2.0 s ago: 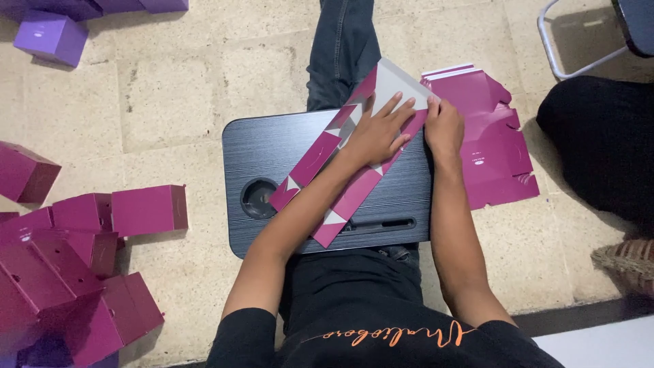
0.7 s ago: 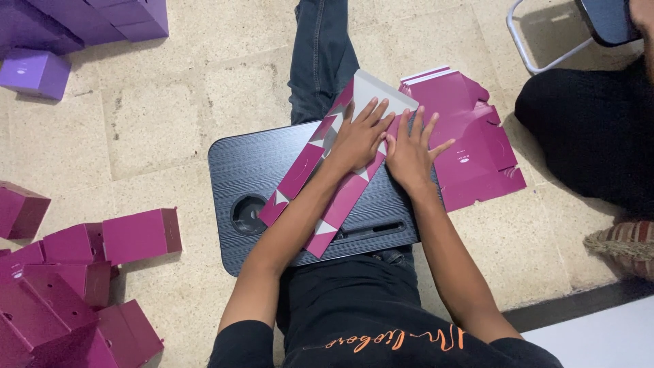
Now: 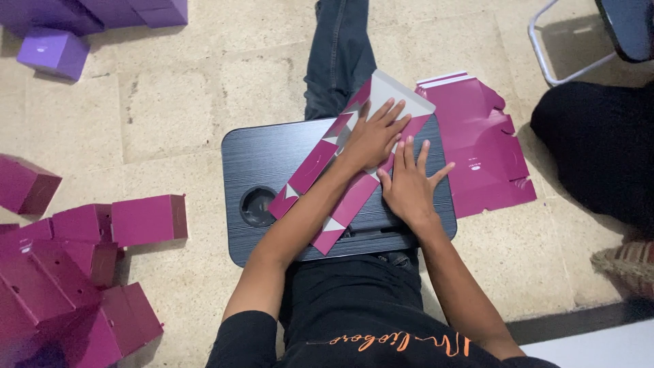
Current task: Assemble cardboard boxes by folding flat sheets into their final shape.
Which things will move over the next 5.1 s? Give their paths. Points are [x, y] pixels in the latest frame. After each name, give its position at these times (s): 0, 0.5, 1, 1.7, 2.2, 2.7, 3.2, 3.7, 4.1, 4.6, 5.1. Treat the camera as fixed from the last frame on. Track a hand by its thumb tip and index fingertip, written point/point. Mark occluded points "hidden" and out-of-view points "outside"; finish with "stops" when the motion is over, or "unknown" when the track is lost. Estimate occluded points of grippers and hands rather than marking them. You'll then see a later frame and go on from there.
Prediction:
magenta cardboard box blank: [350, 162] [350, 160] [351, 151] [347, 140] [346, 142] [345, 148] stops
left hand: [401, 135]/[412, 117] [401, 133]/[412, 115] [400, 118]/[410, 101] [394, 99]/[402, 83] [394, 100]/[401, 87] [397, 110]/[404, 97] [397, 115]/[405, 98] stops
right hand: [380, 169]/[401, 145] [338, 227]/[359, 188] [320, 262]/[331, 214] [319, 273]/[319, 223] [317, 277]/[315, 229] [321, 275]/[318, 224] [323, 273]/[323, 218] [347, 234]/[353, 186] [364, 190]/[383, 149] [376, 163]/[398, 127] [382, 134]/[412, 105]

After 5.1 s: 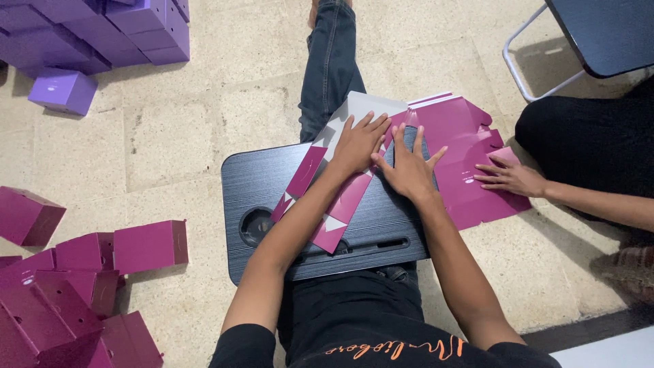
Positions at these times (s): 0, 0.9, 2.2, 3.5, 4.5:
magenta cardboard box blank: [338, 171] [336, 174] [310, 163] stops
left hand: [385, 136]/[391, 121] [378, 149]/[390, 128] [365, 184]/[390, 146] [386, 204]/[395, 177] [386, 205]/[387, 164]
right hand: [373, 153]/[400, 125] [377, 145]/[394, 124] [366, 232]/[379, 209] [388, 208]/[386, 208] [397, 202]/[388, 194]

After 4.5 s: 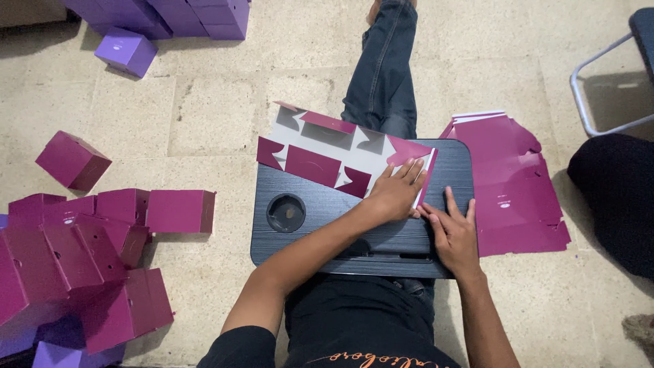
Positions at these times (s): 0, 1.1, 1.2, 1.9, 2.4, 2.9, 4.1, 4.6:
magenta cardboard box blank: [345, 158] [346, 155] [345, 155] [346, 159] [356, 176] [359, 175] [364, 112] [366, 113]
left hand: [415, 216]/[424, 174] [420, 216]/[426, 167] [421, 216]/[426, 166] [424, 214]/[428, 168] [446, 213]/[451, 183] [443, 215]/[460, 216] [333, 121]/[326, 125] [335, 123]/[333, 128]
right hand: [430, 215]/[421, 205] [440, 179]/[432, 171] [441, 173]/[434, 166] [441, 145]/[435, 137] [433, 128]/[435, 135] [450, 122]/[444, 128] [537, 115]/[515, 107] [395, 130]/[406, 103]

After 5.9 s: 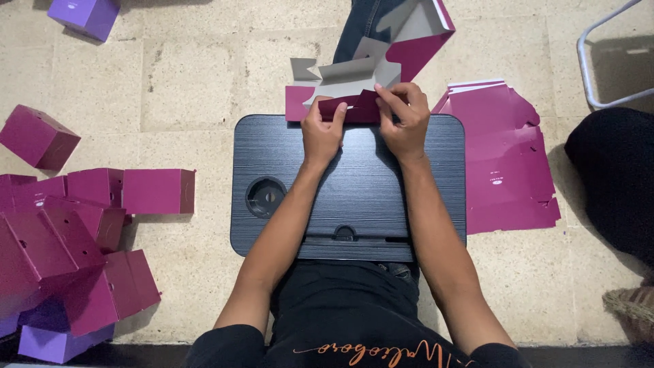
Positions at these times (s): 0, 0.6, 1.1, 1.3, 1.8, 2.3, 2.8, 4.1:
magenta cardboard box blank: [363, 82] [350, 82] [362, 77] [364, 77] [352, 84] [364, 75] [355, 110] [321, 152]
left hand: [345, 105]/[341, 109] [346, 105]/[341, 99] [309, 98]/[284, 78] [307, 102]/[291, 78] [339, 106]/[314, 78] [355, 115]/[353, 89] [394, 168]/[388, 144] [322, 163]/[330, 169]
right hand: [378, 95]/[374, 85] [369, 101]/[360, 94] [380, 93]/[375, 84] [385, 92]/[382, 82] [368, 103]/[363, 97] [365, 107]/[366, 101] [383, 102]/[382, 110] [434, 86]/[421, 89]

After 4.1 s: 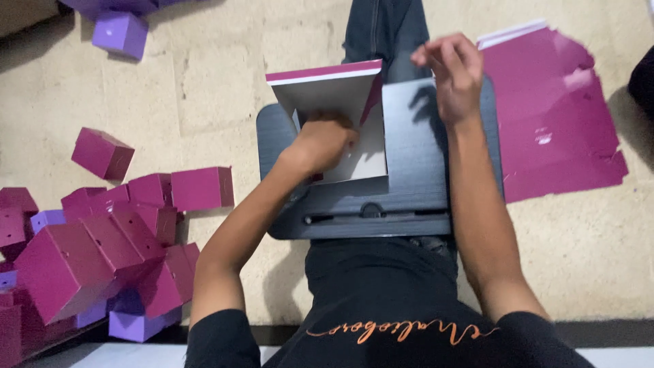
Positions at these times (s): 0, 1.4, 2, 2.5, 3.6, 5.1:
magenta cardboard box blank: [337, 133] [358, 131] [355, 131] [349, 140] [368, 166] [377, 159]
left hand: [340, 144]/[349, 150] [343, 161]/[347, 159] [359, 178]/[357, 174] [358, 187]/[357, 179] [343, 187]/[329, 135] [360, 190]/[368, 173]
right hand: [443, 44]/[430, 49] [377, 171]/[381, 168] [378, 171]/[373, 160] [369, 186]/[364, 172] [397, 186]/[397, 170] [381, 186]/[383, 161]

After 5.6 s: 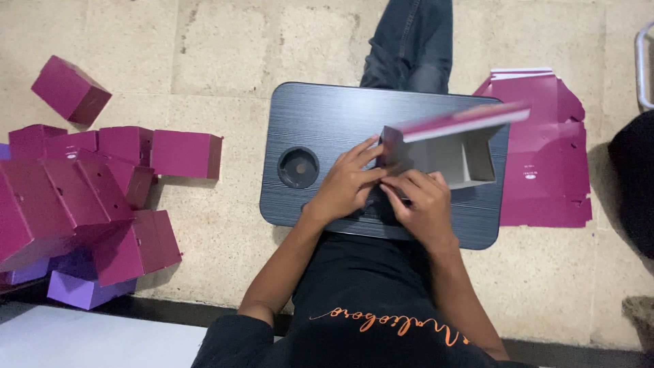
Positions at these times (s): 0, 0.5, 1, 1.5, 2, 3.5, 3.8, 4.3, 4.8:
magenta cardboard box blank: [439, 153] [437, 147] [421, 138] [417, 136] [407, 142] stops
left hand: [379, 180]/[389, 176] [386, 158]/[390, 152] [381, 140]/[350, 132] [379, 143]/[367, 141] [357, 124]/[353, 124] [355, 133]/[354, 121] [345, 114]/[345, 116] [341, 120]/[349, 115] [351, 129]/[354, 129]
right hand: [384, 186]/[384, 182] [494, 158]/[500, 151] [459, 159]/[484, 126] [448, 161]/[479, 123] [425, 147]/[446, 129] [419, 140]/[435, 131] stops

